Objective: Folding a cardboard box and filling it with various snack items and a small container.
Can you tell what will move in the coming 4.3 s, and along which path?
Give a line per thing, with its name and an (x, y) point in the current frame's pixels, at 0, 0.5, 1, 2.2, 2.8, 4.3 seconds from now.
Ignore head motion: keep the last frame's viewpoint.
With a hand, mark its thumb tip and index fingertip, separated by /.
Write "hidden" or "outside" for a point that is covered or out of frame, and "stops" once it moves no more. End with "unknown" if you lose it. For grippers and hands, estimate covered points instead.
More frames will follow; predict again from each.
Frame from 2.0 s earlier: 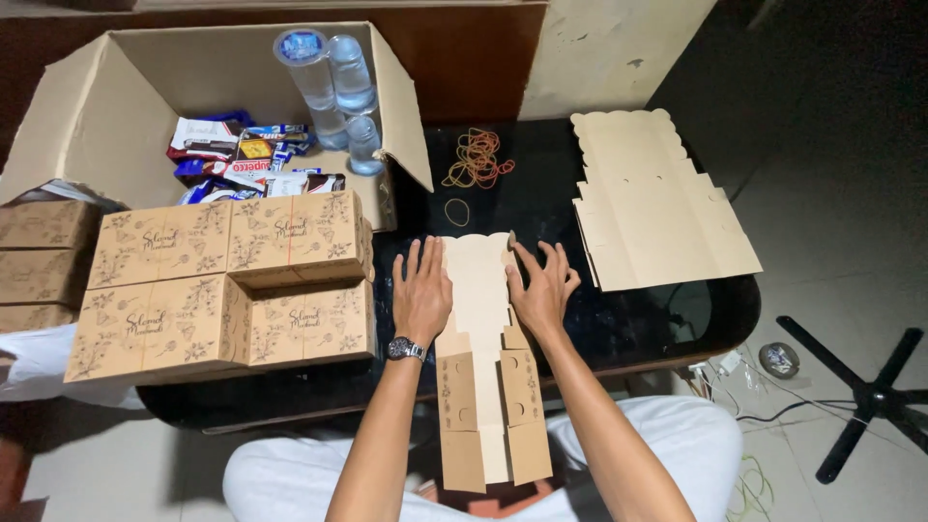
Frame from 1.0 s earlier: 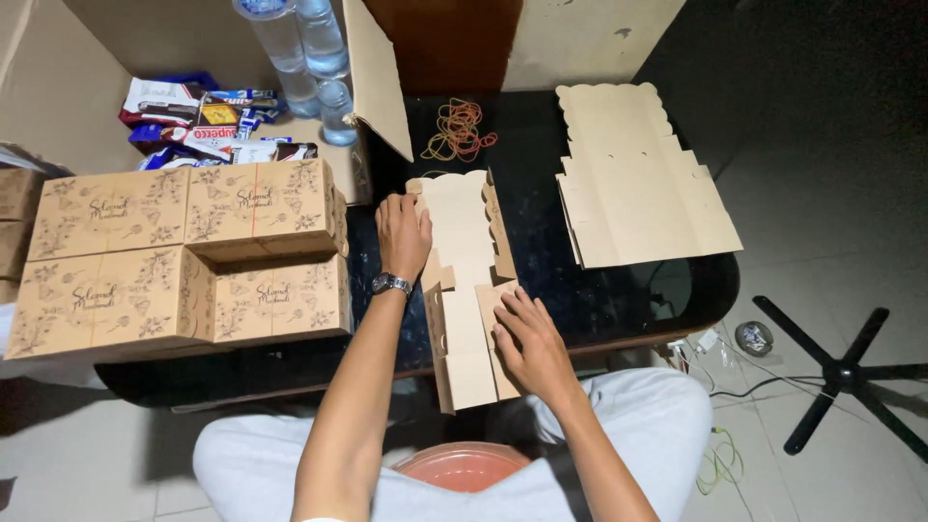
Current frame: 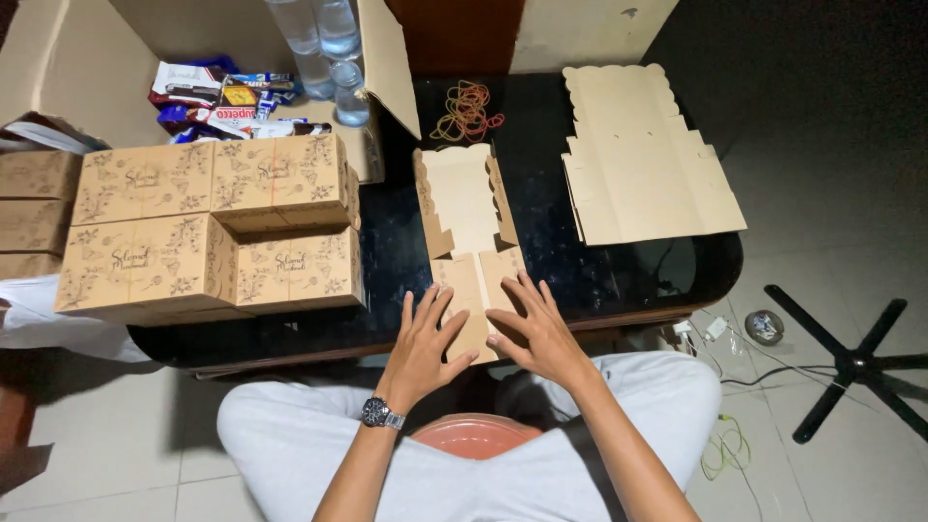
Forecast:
brown cardboard snack box with scalloped lid: (473, 254) (470, 248) (471, 246) (467, 232) (465, 229) (465, 239)
left hand: (478, 354)/(466, 314) (481, 346)/(479, 308) (464, 344)/(471, 330) (434, 285)/(419, 263) (448, 294)/(424, 276) (522, 294)/(510, 287)
right hand: (487, 340)/(487, 314) (493, 314)/(492, 294) (533, 307)/(522, 297) (516, 283)/(527, 264) (504, 292)/(535, 266) (530, 296)/(537, 281)

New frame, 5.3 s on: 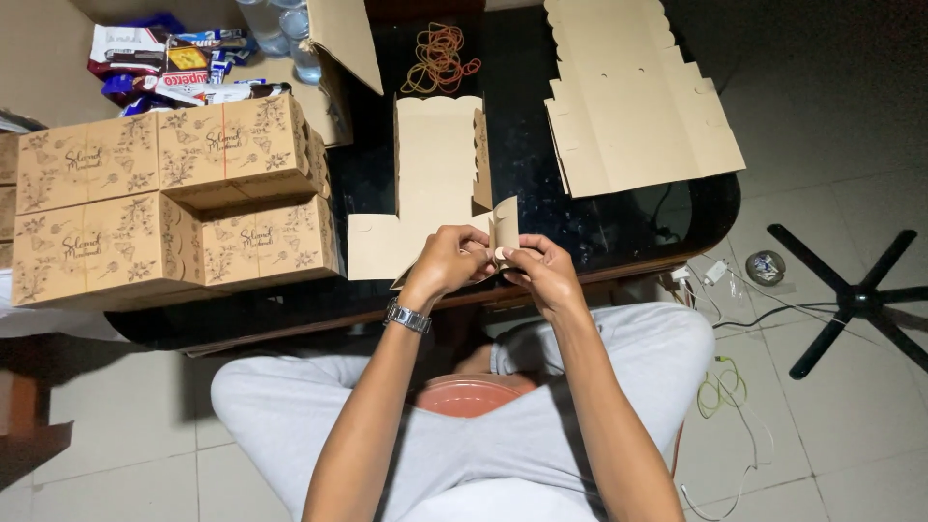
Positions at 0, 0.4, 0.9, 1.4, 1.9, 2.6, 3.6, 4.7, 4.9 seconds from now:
left hand: (488, 258)/(494, 247) (494, 253)/(490, 243) (492, 252)/(489, 243) (491, 247)/(488, 239) (467, 221)/(474, 209) (379, 273)/(350, 253) (418, 273)/(403, 250) (404, 272)/(392, 267) (405, 275)/(392, 268)
right hand: (504, 254)/(511, 241) (497, 254)/(504, 240) (500, 254)/(508, 245) (495, 255)/(494, 249) (496, 247)/(510, 260) (382, 277)/(397, 281) (427, 278)/(422, 264) (416, 273)/(413, 275) (411, 273)/(408, 275)

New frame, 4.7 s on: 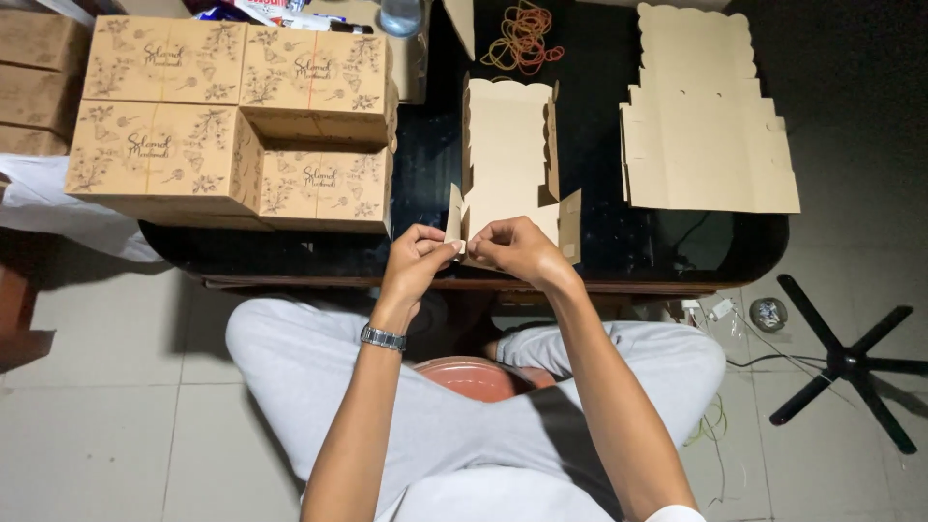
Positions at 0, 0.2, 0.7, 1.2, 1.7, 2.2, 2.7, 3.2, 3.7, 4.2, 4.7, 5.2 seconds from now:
brown cardboard snack box with scalloped lid: (510, 178) (508, 181) (506, 180) (507, 182) (507, 186) (511, 185) (508, 189) (511, 185) (518, 191) (517, 188) (521, 189) (525, 190)
left hand: (459, 245)/(445, 237) (460, 248)/(446, 238) (461, 247)/(447, 237) (460, 254)/(449, 230) (460, 256)/(449, 238) (457, 256)/(451, 251) (459, 259)/(452, 255) (452, 253)/(445, 256) (450, 251)/(442, 254) (456, 240)/(451, 235) (449, 217)/(451, 218) (457, 218)/(459, 220)
right hand: (474, 249)/(468, 250) (470, 248)/(464, 248) (464, 253)/(459, 236) (463, 252)/(462, 243) (467, 254)/(457, 248) (467, 255)/(455, 248) (459, 261)/(449, 256) (470, 196)/(470, 206) (473, 209)/(484, 171) (466, 196)/(465, 194) (467, 212)/(463, 210) (468, 210)/(466, 208)

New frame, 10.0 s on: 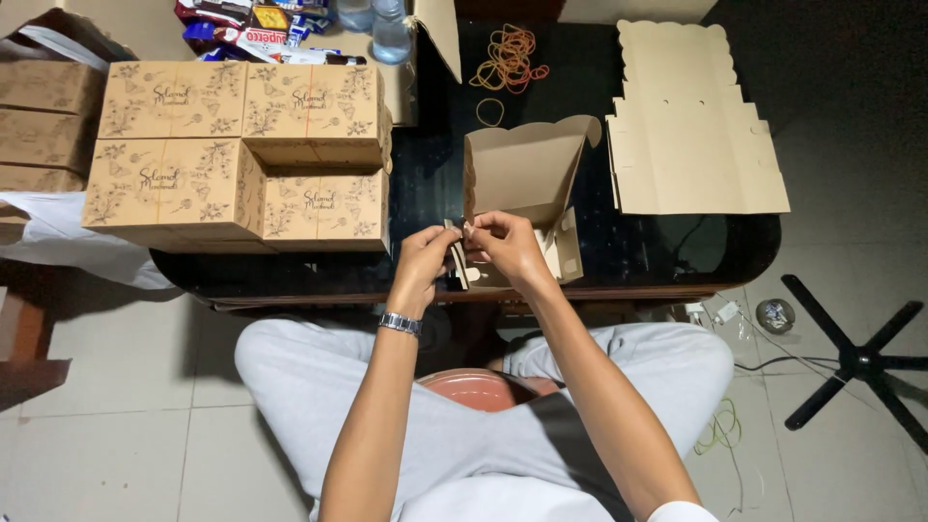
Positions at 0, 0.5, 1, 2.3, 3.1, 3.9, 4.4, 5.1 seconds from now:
brown cardboard snack box with scalloped lid: (522, 206) (518, 205) (515, 206) (508, 210) (502, 216) (504, 214) (504, 241) (520, 244)
left hand: (462, 232)/(463, 233) (471, 232)/(458, 230) (458, 231)/(451, 222) (551, 237)/(554, 218) (560, 225)/(555, 227) (553, 220)/(549, 227) (549, 249)/(528, 231) (517, 234)/(529, 207)
right hand: (464, 232)/(465, 225) (476, 226)/(473, 228) (473, 233)/(465, 234) (558, 233)/(555, 233) (559, 228)/(558, 230) (557, 222)/(554, 223) (556, 227)/(556, 224) (561, 235)/(567, 228)

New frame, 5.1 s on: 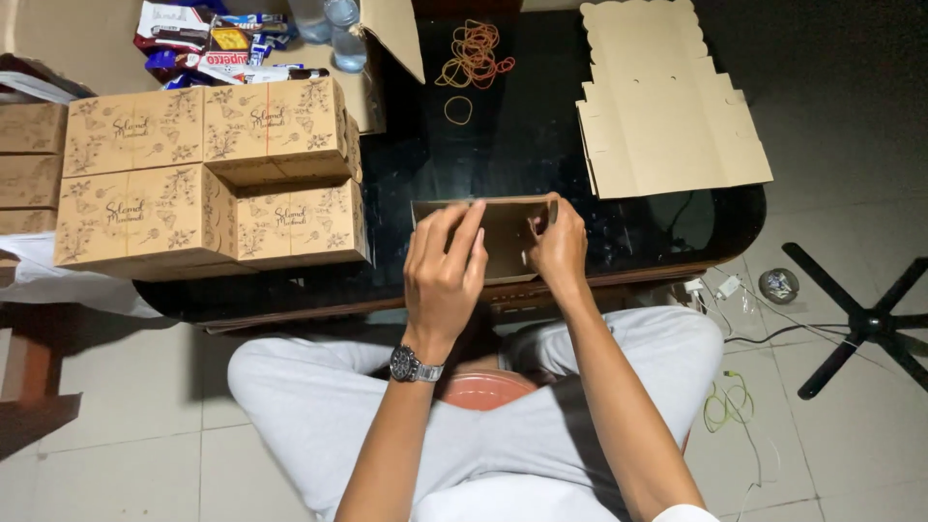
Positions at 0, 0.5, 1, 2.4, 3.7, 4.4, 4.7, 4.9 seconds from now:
brown cardboard snack box with scalloped lid: (489, 241) (467, 217) (462, 224) (443, 201) (437, 212) stops
left hand: (478, 231)/(485, 203) (530, 169)/(535, 137) (529, 176)/(536, 168) (509, 196)/(510, 193) (515, 196)/(509, 183) (500, 196)/(506, 190) (494, 196)/(499, 196) (493, 200)/(498, 200)
right hand: (533, 227)/(539, 220) (527, 214)/(525, 196) (548, 183)/(544, 167) (527, 189)/(534, 166) (514, 196)/(528, 170) (515, 197)/(523, 178) (510, 200)/(518, 184) (510, 202)/(518, 187)

